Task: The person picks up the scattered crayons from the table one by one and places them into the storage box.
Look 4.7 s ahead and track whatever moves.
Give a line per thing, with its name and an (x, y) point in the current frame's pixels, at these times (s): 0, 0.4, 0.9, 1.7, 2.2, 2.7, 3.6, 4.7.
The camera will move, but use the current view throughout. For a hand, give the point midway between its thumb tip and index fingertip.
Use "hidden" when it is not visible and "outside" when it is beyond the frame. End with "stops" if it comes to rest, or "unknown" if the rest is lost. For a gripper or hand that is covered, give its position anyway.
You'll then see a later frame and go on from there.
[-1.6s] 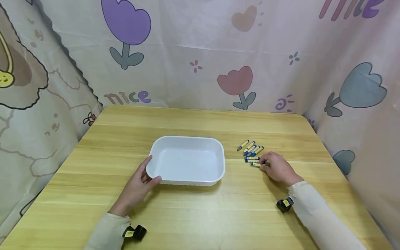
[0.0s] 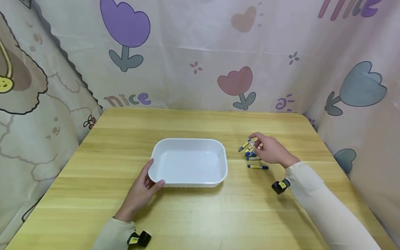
yellow-wrapped crayon with mint tip: (253, 145) (246, 141) (233, 139) (217, 144) (205, 147) (198, 150) (180, 172) (180, 172)
right hand: (249, 144) (241, 141) (228, 139) (210, 141) (196, 147) (189, 151) (208, 138) (251, 145)

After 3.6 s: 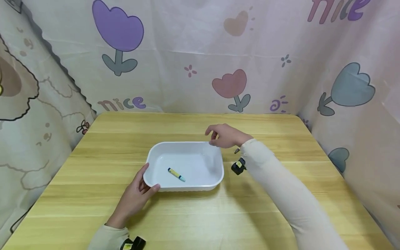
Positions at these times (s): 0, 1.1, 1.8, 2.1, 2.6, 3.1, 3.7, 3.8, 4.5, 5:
yellow-wrapped crayon with dark blue tip: hidden hidden (254, 151) (255, 153) (254, 147) (253, 143) (239, 142) (236, 141) (218, 143) (204, 147)
right hand: (203, 140) (247, 147) (253, 151) (255, 154) (253, 146) (250, 139) (231, 137) (229, 136) (209, 138) (194, 143)

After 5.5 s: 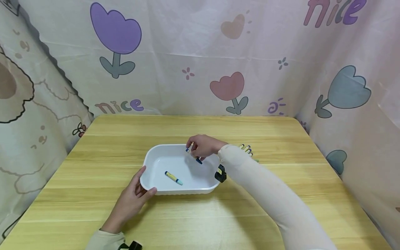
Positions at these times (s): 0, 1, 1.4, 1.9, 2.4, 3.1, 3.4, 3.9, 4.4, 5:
yellow-wrapped crayon with dark blue tip: (194, 156) (191, 167) stops
right hand: (184, 153) (204, 141) (219, 138) (234, 143) (243, 147) (244, 150) (245, 146) (244, 141) (241, 139) (236, 138)

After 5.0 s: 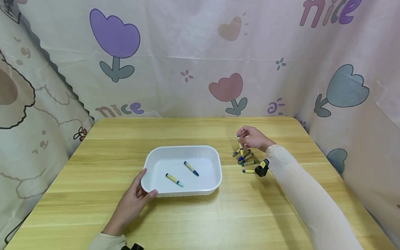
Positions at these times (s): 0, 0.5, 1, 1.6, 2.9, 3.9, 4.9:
yellow-wrapped crayon with yellow tip: (240, 144) (235, 143) (228, 142) (215, 144) (198, 154) (179, 181) (179, 181)
right hand: (235, 139) (229, 137) (220, 135) (206, 137) (188, 150) (193, 148) (221, 141)

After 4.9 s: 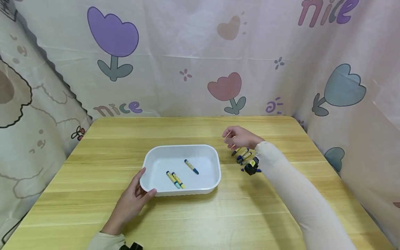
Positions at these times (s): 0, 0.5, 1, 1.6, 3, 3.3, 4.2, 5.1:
yellow-wrapped crayon with gray tip: (236, 151) (236, 151) (236, 151) (237, 152) (237, 147) (233, 146) (222, 142) (208, 144)
right hand: (220, 140) (229, 142) (230, 145) (233, 149) (231, 144) (227, 143) (215, 140) (200, 142)

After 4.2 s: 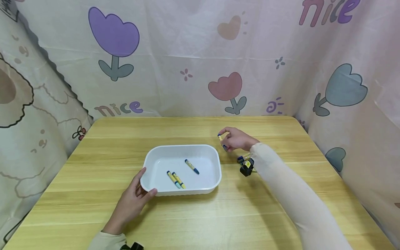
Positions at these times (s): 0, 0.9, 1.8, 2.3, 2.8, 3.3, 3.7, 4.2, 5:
yellow-wrapped crayon with gray tip: (223, 142) (208, 144) (193, 152) (190, 158) (179, 172) stops
right hand: (215, 140) (200, 142) (185, 149) (181, 157) (184, 156) (193, 150) (202, 146) (215, 144) (237, 147)

